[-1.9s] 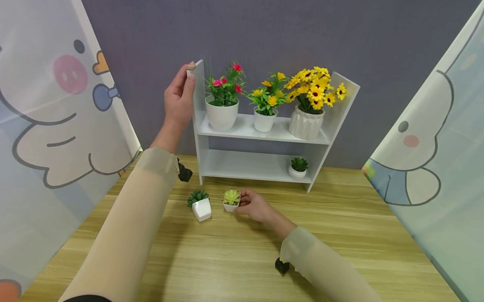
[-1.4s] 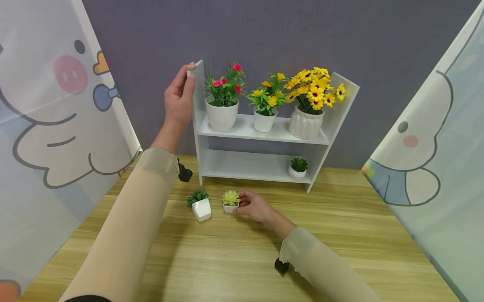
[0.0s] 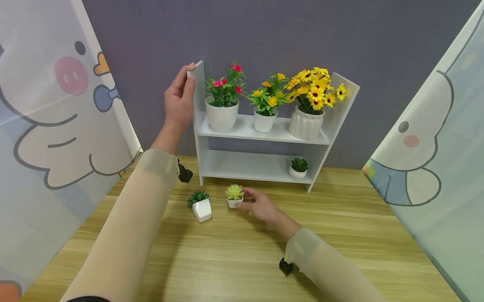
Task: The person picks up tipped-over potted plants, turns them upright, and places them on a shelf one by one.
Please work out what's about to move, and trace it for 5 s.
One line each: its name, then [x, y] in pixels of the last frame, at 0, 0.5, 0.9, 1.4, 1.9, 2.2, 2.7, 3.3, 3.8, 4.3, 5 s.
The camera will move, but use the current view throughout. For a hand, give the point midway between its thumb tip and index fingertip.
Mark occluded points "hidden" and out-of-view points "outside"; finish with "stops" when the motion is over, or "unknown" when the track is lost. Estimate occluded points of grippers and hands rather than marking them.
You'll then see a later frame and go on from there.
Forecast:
light green succulent in small white square pot: [234, 198] [251, 185] [261, 174] [261, 171] stops
right hand: [237, 200] [253, 185] [264, 174] [264, 171] [261, 169] [260, 169] [261, 171] [269, 176] [267, 192] [249, 209] [222, 214]

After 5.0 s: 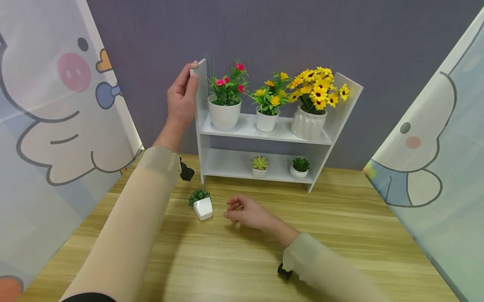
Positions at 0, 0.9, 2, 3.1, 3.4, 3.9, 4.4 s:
right hand: [223, 213] [204, 213] [204, 212] [202, 212] [205, 213] [212, 214] [216, 216]

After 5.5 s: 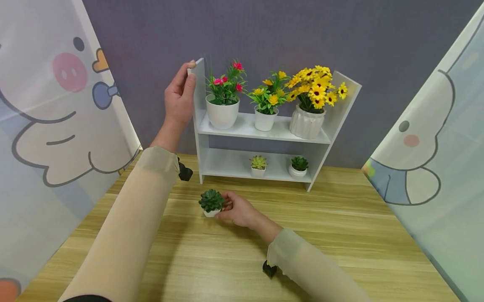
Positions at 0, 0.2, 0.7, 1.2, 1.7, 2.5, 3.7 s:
dark green succulent in white angular pot: [212, 204] [213, 196] [220, 174] [219, 169] [222, 164] stops
right hand: [214, 211] [216, 201] [223, 177] [223, 172] [224, 169] [224, 166] unknown

